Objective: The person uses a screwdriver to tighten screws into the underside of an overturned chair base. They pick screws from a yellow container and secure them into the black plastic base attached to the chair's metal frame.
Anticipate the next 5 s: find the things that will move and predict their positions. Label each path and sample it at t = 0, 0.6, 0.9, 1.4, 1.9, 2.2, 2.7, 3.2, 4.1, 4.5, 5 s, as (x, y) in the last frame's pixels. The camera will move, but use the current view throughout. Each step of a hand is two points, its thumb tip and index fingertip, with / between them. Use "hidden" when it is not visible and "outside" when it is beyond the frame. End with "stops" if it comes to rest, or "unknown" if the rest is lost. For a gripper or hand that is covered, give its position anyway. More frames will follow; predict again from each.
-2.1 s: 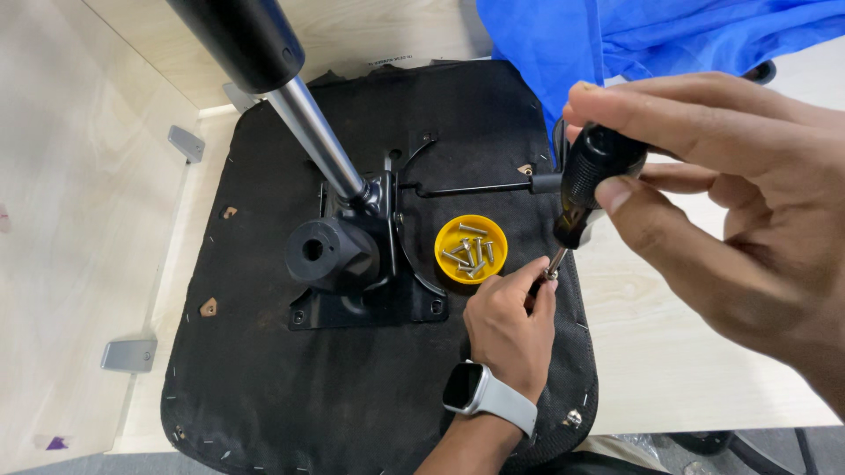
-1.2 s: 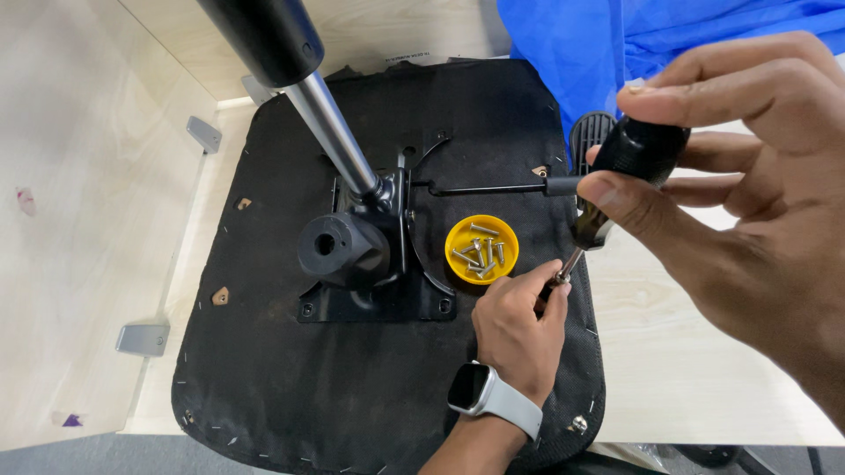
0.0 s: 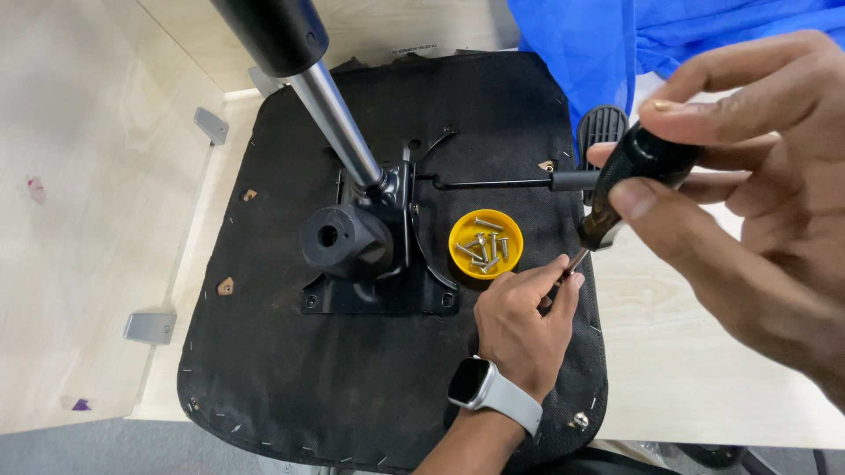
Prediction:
black-handled screwdriver: (629, 179) (628, 181) (611, 184) (607, 188) (632, 189) (649, 194) (623, 193) (618, 193) (633, 194) (634, 192) (641, 196)
right hand: (635, 174)/(671, 104) (636, 185)/(678, 115) (633, 196)/(660, 123) (639, 196)/(642, 141) (622, 194)/(676, 117) (689, 178)/(696, 107) (652, 192)/(648, 129) (651, 188)/(638, 133) (640, 188)/(664, 125) (672, 181)/(669, 120) (701, 170)/(675, 117)

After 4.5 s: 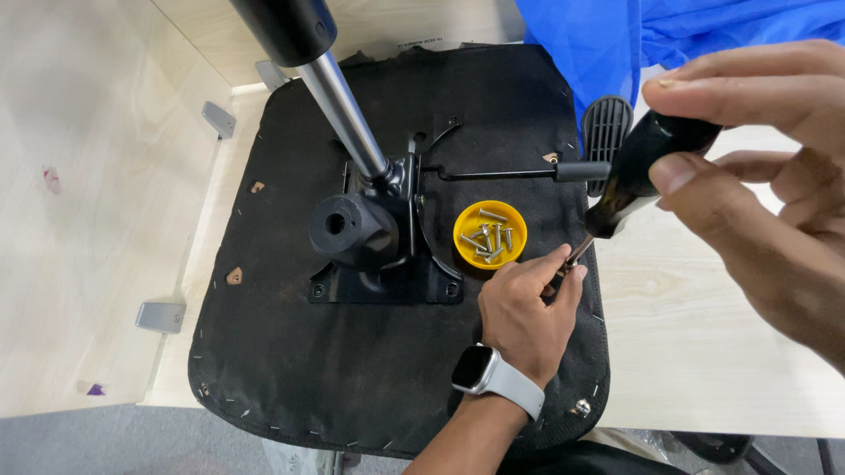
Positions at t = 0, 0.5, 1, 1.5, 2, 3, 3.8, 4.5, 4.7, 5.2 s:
black-handled screwdriver: (636, 174) (643, 179) (638, 178) (640, 172) (654, 173) (639, 183) (629, 179) (656, 179) (673, 173) (661, 170)
right hand: (674, 163)/(671, 101) (703, 151)/(677, 98) (655, 171)/(679, 101) (663, 170)/(691, 99) (653, 174)/(700, 95) (649, 183)/(668, 121) (661, 172)/(642, 113) (649, 171)/(703, 96) (652, 166)/(720, 85) (686, 155)/(703, 80)

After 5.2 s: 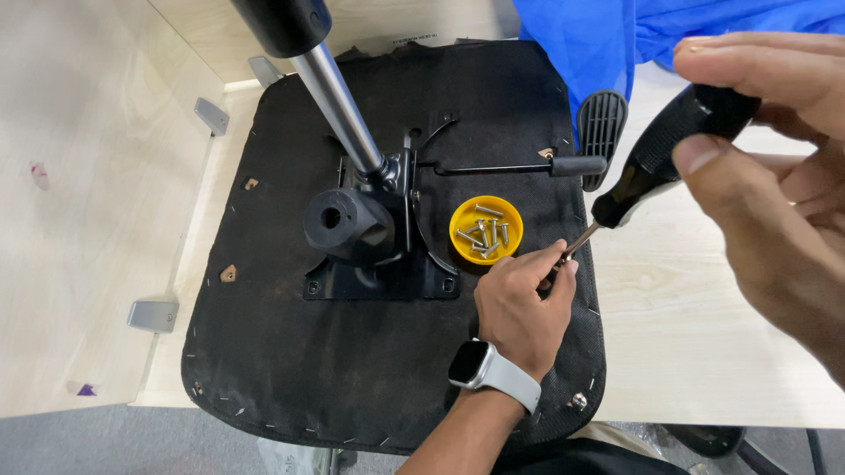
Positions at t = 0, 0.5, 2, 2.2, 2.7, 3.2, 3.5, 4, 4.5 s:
black-handled screwdriver: (656, 158) (636, 160) (625, 165) (619, 166) (629, 164) (625, 167) (611, 175) (623, 167) (627, 164)
right hand: (681, 143)/(698, 67) (629, 161)/(670, 82) (657, 149)/(656, 90) (649, 151)/(646, 91) (650, 144)/(672, 92) (631, 156)/(635, 104) (652, 167)/(630, 123) (628, 161)/(645, 108) (646, 158)/(658, 94)

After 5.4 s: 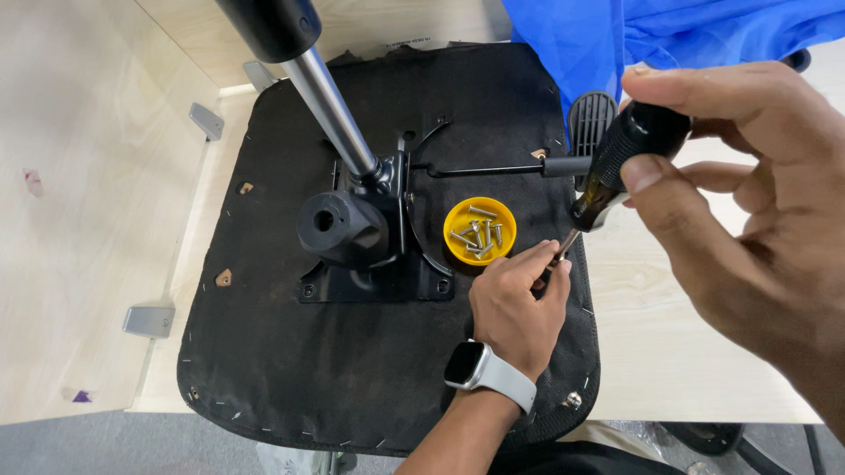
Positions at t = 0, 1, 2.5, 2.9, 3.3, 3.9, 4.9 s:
black-handled screwdriver: (614, 165) (627, 163) (628, 167) (627, 167) (624, 161) (651, 166) (613, 166)
right hand: (637, 167)/(645, 92) (665, 149)/(681, 79) (643, 160)/(671, 79) (632, 162)/(662, 90) (646, 153)/(672, 76) (640, 158)/(706, 83) (634, 166)/(635, 96)

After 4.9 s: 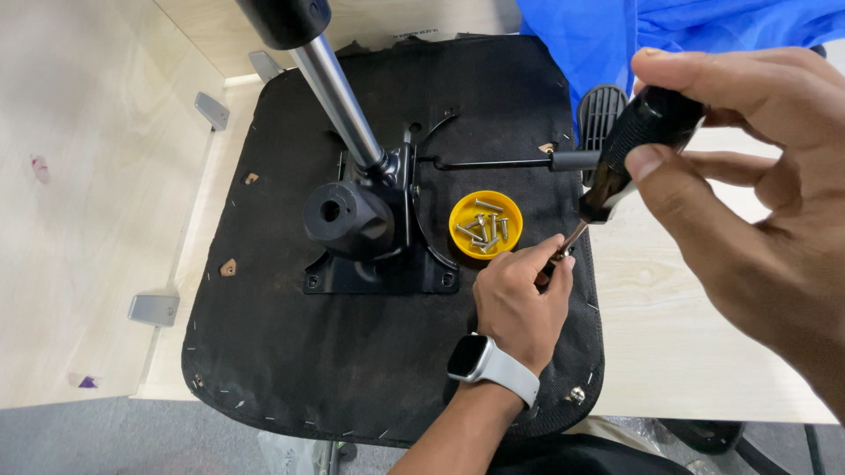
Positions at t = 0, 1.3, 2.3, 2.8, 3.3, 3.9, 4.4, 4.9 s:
black-handled screwdriver: (626, 153) (625, 156) (612, 162) (603, 168) (590, 165) (609, 155) (600, 162) (593, 162)
right hand: (647, 153)/(651, 79) (674, 141)/(669, 74) (615, 140)/(651, 86) (602, 152)/(650, 97) (605, 160)/(625, 107) (625, 135)/(668, 77) (609, 145)/(656, 93) (608, 158)/(637, 102)

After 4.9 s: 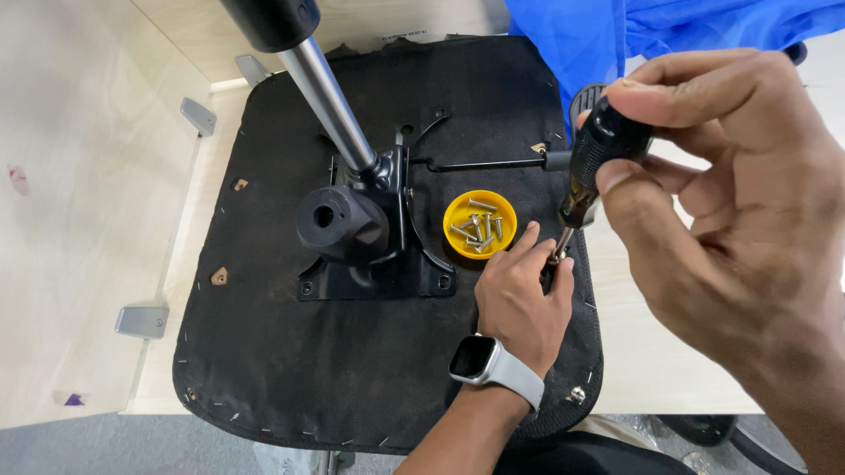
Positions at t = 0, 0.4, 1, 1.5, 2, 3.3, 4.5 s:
black-handled screwdriver: (593, 165) (587, 163) (602, 170) (592, 166) (599, 169) (620, 160) (637, 152)
right hand: (608, 161)/(636, 104) (599, 151)/(622, 103) (612, 167)/(648, 112) (570, 169)/(586, 107) (598, 161)/(612, 99) (618, 161)/(628, 96) (623, 158)/(677, 73)

